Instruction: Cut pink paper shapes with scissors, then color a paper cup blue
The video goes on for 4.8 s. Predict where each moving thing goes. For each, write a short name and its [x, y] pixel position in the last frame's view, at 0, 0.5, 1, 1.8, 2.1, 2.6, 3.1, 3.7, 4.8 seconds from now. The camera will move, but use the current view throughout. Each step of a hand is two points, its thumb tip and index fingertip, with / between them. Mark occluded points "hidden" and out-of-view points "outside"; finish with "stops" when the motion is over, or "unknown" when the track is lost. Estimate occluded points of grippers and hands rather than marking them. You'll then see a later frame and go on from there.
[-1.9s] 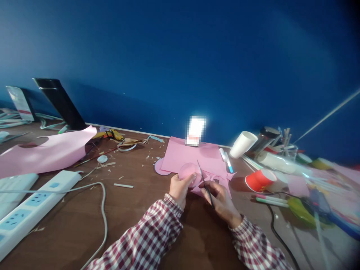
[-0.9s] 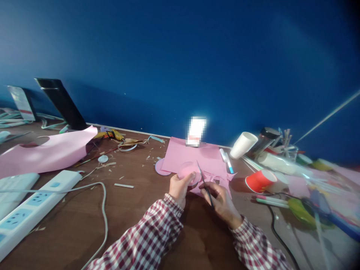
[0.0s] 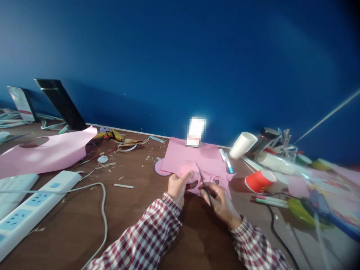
black-handled scissors: [204, 185] [204, 185] [206, 183] [209, 182] [210, 181] [219, 177] [240, 175] [243, 174] [226, 174]
pink paper circle: [187, 171] [187, 171] [188, 171] [154, 159] [156, 165] [163, 166] stops
small rectangular pink paper sheet: hidden hidden hidden hidden hidden hidden [211, 164] [212, 164] [197, 155]
left hand: [195, 171]/[193, 173] [195, 171]/[192, 173] [194, 171]/[191, 172] [152, 160]/[143, 152] [155, 167]/[148, 157] [166, 161]/[162, 153] [216, 167]/[204, 160] [218, 175]/[207, 156] [197, 154]/[195, 155]
right hand: [200, 191]/[199, 191] [201, 190]/[199, 191] [201, 189]/[201, 185] [203, 186]/[203, 179] [204, 186]/[203, 180] [213, 181]/[212, 176] [237, 173]/[233, 170] [239, 171]/[234, 170] [219, 173]/[223, 167]

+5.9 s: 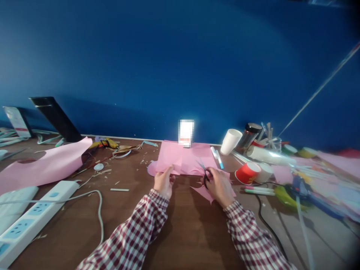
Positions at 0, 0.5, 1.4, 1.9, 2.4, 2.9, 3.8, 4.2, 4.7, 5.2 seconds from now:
black-handled scissors: [205, 173] [208, 170] [207, 170] [205, 172] [212, 170] [210, 171] [199, 176] [197, 177] [197, 177] [191, 181]
small rectangular pink paper sheet: [170, 157] [187, 172] [192, 172] [187, 173] [189, 178] [188, 173] [180, 168] [176, 168] [173, 167] [171, 168]
pink paper offcuts: [209, 189] [219, 181] stops
left hand: [175, 164]/[171, 167] [191, 177]/[190, 174] [181, 170]/[181, 174] [191, 178]/[189, 171] [187, 182]/[187, 171] [195, 180]/[196, 175] [185, 175]/[184, 175] [184, 173]/[183, 173] [182, 171]/[181, 173] [181, 172]/[180, 173]
right hand: [204, 177]/[204, 170] [200, 174]/[200, 169] [198, 177]/[200, 172] [198, 177]/[199, 176] [204, 173]/[203, 167] [201, 174]/[201, 167] [192, 180]/[192, 177] [190, 181]/[191, 177] [191, 181]/[190, 175] [186, 186]/[183, 182]

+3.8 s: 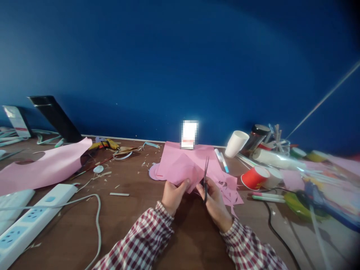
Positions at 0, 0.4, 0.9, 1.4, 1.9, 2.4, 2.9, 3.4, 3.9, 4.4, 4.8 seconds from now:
black-handled scissors: [205, 181] [202, 182] [202, 182] [196, 186] [194, 187] [194, 188] [194, 189] [193, 189] [196, 186] stops
small rectangular pink paper sheet: [183, 172] [180, 172] [177, 171] [174, 172] [173, 171] [173, 171] [173, 172] [173, 172] [176, 172] stops
left hand: [190, 180]/[188, 179] [188, 178]/[187, 177] [186, 175]/[185, 177] [185, 176]/[183, 177] [183, 175]/[182, 176] [182, 175]/[182, 176] [181, 176]/[180, 175] [183, 175]/[182, 175] [187, 177]/[186, 177] stops
right hand: [197, 185]/[197, 182] [194, 187]/[195, 182] [195, 186]/[195, 180] [191, 192]/[187, 187] [189, 194]/[187, 189] [189, 195]/[188, 190] [189, 195]/[188, 190] [189, 195]/[187, 192] [192, 190]/[192, 196] [193, 191]/[190, 192] [193, 191]/[190, 192]

